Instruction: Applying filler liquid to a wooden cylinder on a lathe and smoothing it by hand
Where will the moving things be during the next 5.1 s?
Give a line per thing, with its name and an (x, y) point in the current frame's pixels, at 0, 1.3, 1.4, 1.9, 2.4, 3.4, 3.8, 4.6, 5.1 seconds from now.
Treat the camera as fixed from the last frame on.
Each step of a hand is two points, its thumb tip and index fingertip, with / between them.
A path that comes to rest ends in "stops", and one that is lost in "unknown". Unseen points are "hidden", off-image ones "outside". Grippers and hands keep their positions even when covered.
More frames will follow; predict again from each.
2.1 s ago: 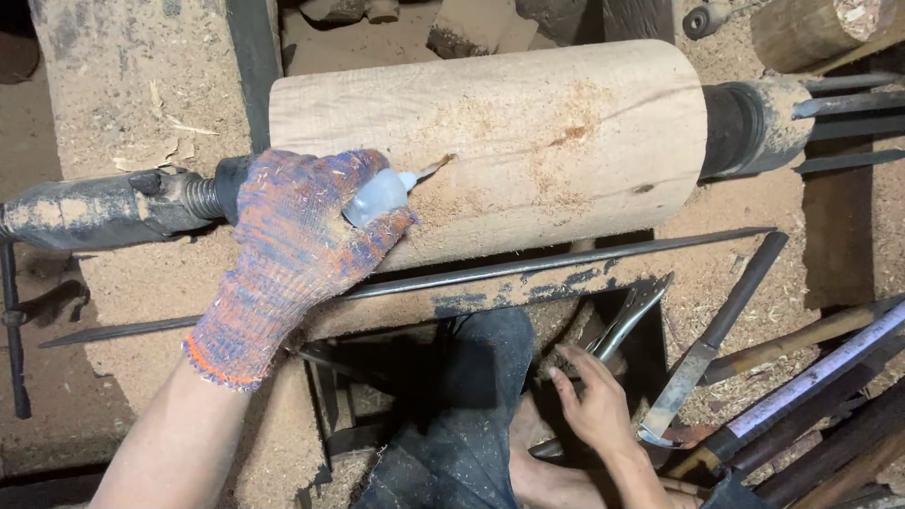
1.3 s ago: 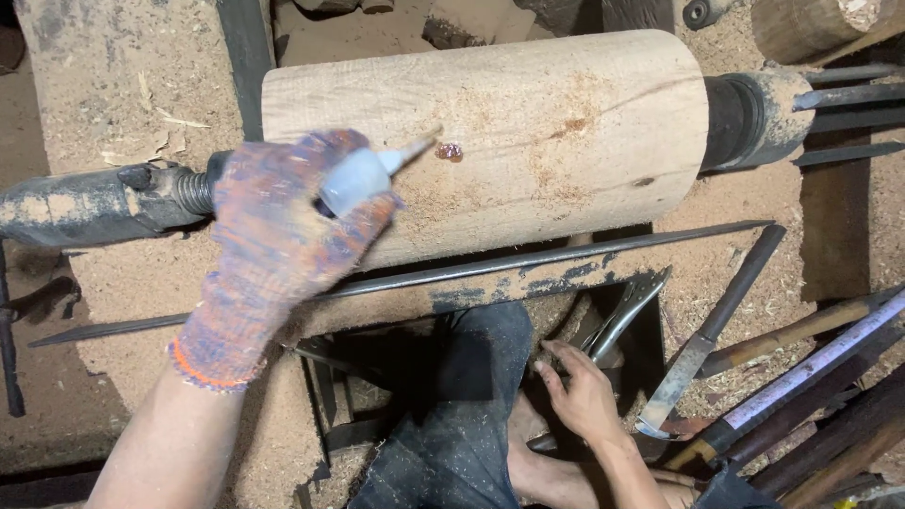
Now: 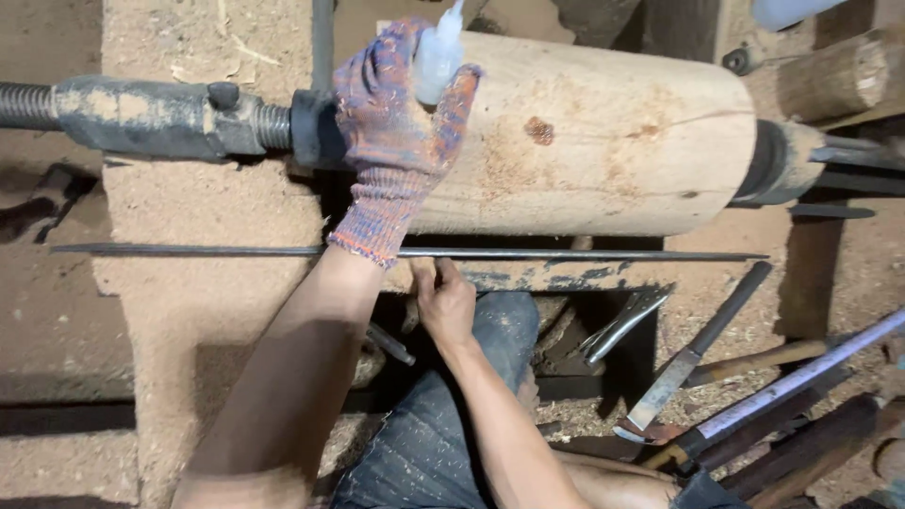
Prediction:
flat chisel with dark round handle: (699, 346) (699, 346) (699, 346) (697, 349) (746, 358) (606, 240) (599, 245) (582, 240) (560, 248)
left hand: (474, 71)/(418, 29) (471, 74)/(414, 31) (474, 73)/(419, 31) (480, 69)/(438, 37) (478, 72)/(430, 47) (466, 73)/(412, 29) (468, 73)/(414, 28) stops
right hand: (423, 267)/(430, 276) (513, 213)/(513, 196) (470, 269)/(461, 242) (698, 338)/(730, 343) (759, 346)/(764, 343) (590, 255)/(619, 213) (577, 250)/(609, 208) (575, 240)/(597, 198) (552, 228)/(575, 182)

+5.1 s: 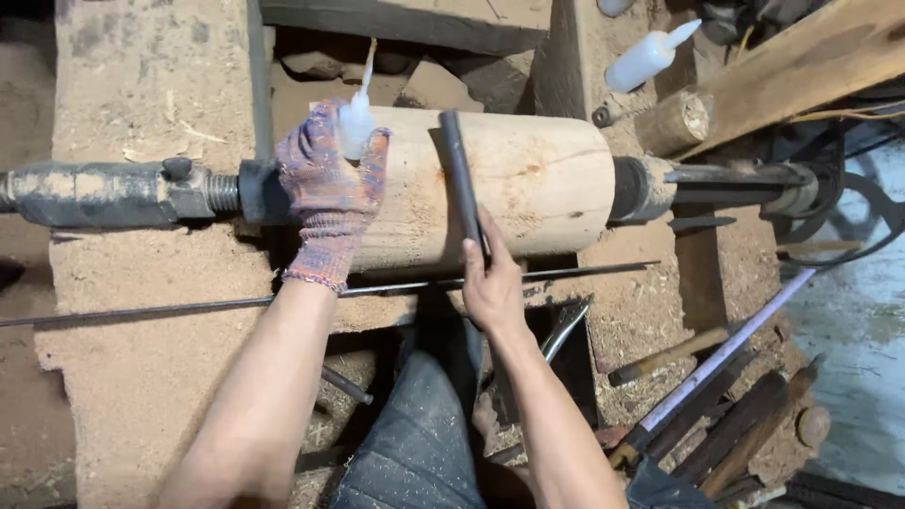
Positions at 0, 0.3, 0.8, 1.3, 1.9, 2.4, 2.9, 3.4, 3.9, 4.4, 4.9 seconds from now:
small translucent squeeze bottle with stained nozzle: (355, 127) (355, 124) (354, 129) (354, 130) (353, 131) (357, 123) (356, 126) (353, 179) (402, 189) (390, 166) (378, 132)
flat chisel with dark round handle: (477, 262) (483, 261) (491, 262) (487, 256) (489, 255) (479, 258) (489, 260) (613, 341) (630, 358) (636, 343) (626, 339)
left hand: (388, 138)/(341, 106) (384, 136)/(342, 110) (384, 138)/(339, 112) (383, 139)/(333, 110) (385, 136)/(340, 107) (384, 139)/(343, 113) (384, 139)/(339, 111) (380, 185)/(357, 161) (422, 213)/(396, 179) (416, 182)/(395, 146) (401, 137)/(368, 103)
right hand: (467, 245)/(480, 209) (471, 241)/(480, 206) (479, 251)/(494, 213) (478, 238)/(490, 201) (482, 237)/(496, 198) (469, 250)/(477, 215) (480, 254)/(494, 218) (613, 336)/(609, 334) (624, 342)/(635, 342) (627, 334)/(646, 336) (493, 294)/(529, 263)

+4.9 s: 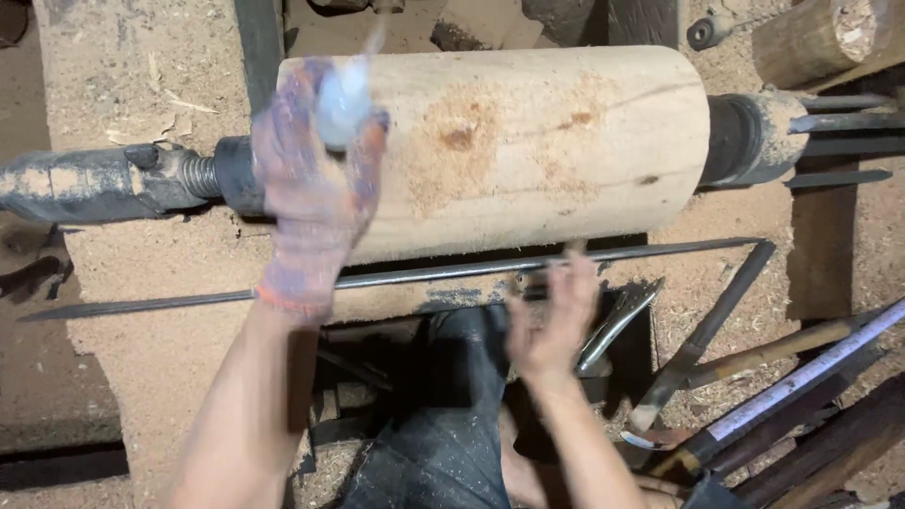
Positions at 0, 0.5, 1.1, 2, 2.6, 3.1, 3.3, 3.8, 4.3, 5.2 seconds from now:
small translucent squeeze bottle with stained nozzle: (344, 105) outside (329, 63) (518, 193) (321, 101) (333, 111) (359, 103) (338, 104) (340, 104) (347, 106)
left hand: (376, 110)/(324, 63) outside (361, 70)/(328, 38) (535, 219)/(514, 167) (359, 110)/(311, 69) (381, 102)/(298, 89) (369, 89)/(295, 77) (373, 109)/(311, 71) (374, 111)/(314, 68) (379, 111)/(323, 72)
right hand: (519, 299)/(567, 264) (432, 241)/(480, 176) (489, 231)/(515, 160) (583, 349)/(584, 330) (573, 322)/(593, 301) (436, 293)/(469, 282) (379, 312)/(403, 288) (554, 227)/(544, 232) (583, 156)/(615, 129) (486, 238)/(534, 160)

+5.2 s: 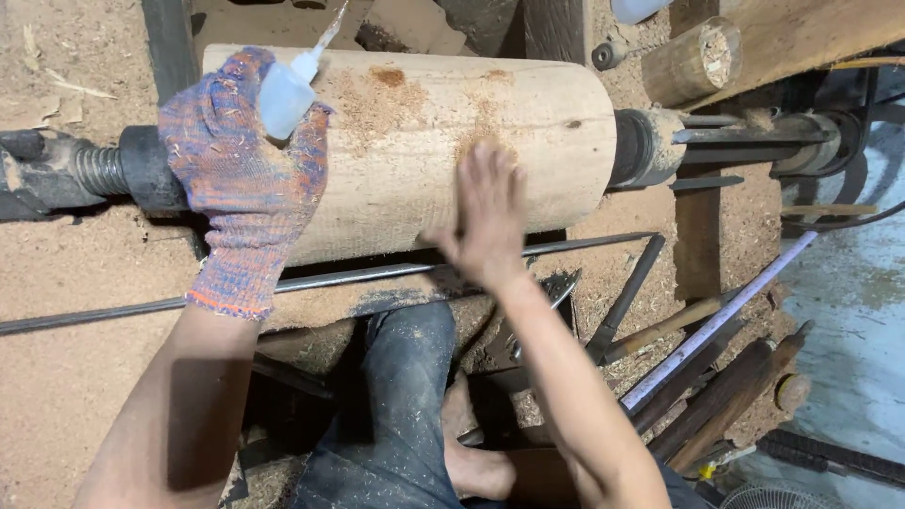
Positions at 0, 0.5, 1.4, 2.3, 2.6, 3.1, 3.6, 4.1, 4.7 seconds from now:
small translucent squeeze bottle with stained nozzle: (286, 96) (283, 94) (279, 99) (466, 192) (435, 188) (333, 199) outside (235, 157) (237, 99)
left hand: (319, 103)/(260, 59) (313, 103)/(258, 57) (317, 105)/(266, 66) (483, 220)/(449, 175) (471, 206)/(437, 157) (363, 205)/(313, 167) outside (224, 153)/(219, 133) (283, 108)/(233, 77)
right hand: (427, 235)/(470, 159) (459, 202)/(494, 109) (446, 202)/(509, 150) (493, 429)/(492, 415) (493, 421)/(494, 400) (474, 426)/(475, 407) (480, 414)/(481, 391) (448, 382)/(458, 353) (317, 324)/(320, 312)

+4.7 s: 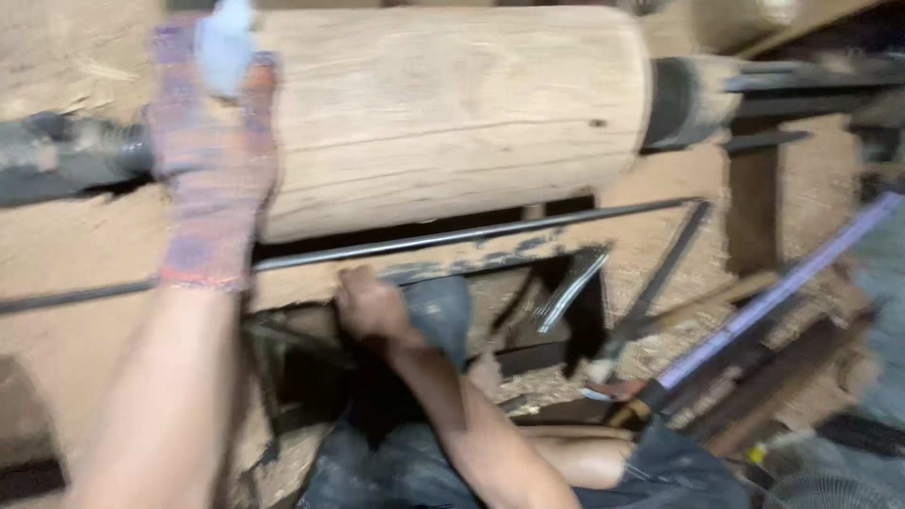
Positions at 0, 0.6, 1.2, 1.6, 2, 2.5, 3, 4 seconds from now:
small translucent squeeze bottle with stained nozzle: (225, 51) (220, 18) stops
left hand: (270, 57)/(221, 29) (251, 28)/(201, 5) (258, 19)/outside (254, 24)/(198, 4) (256, 25)/outside (252, 24)/(199, 10) (255, 27)/outside (254, 25)/(204, 9)
right hand: (336, 290)/(340, 279) (596, 90)/(601, 84) (591, 69)/(600, 86) (593, 80)/(600, 108) (619, 105)/(617, 67) (588, 96)/(604, 76) (602, 88)/(597, 95) (539, 171)/(585, 102)

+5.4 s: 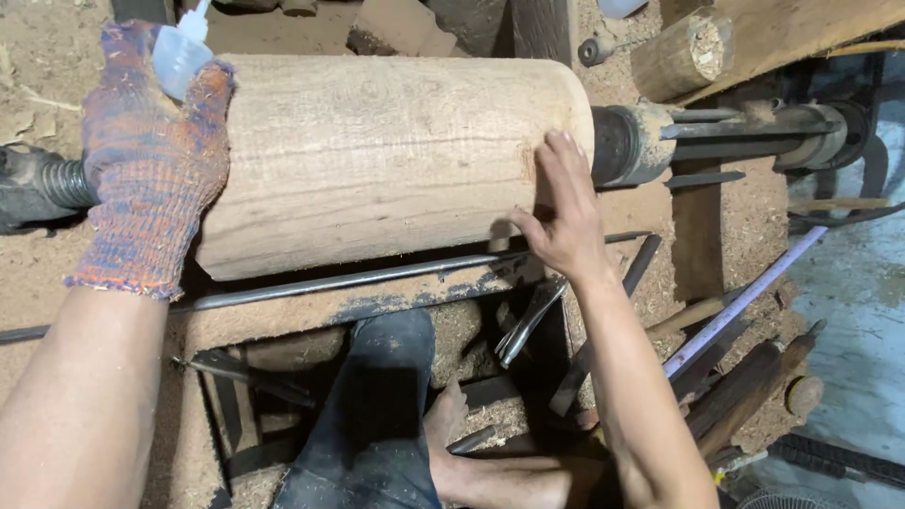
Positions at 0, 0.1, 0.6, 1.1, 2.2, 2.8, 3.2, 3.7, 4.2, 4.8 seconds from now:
left hand: (215, 70)/(154, 47) (216, 69)/(159, 53) (216, 69)/(160, 47) (215, 74)/(163, 64) (214, 67)/(158, 41) (215, 72)/(160, 53) stops
right hand: (506, 217)/(544, 144) (510, 237)/(555, 172) (486, 224)/(544, 155) (548, 180)/(589, 116) (508, 194)/(573, 119) (556, 182)/(569, 122) (545, 197)/(582, 150) (545, 181)/(547, 119) (519, 209)/(557, 161) (549, 172)/(576, 108)

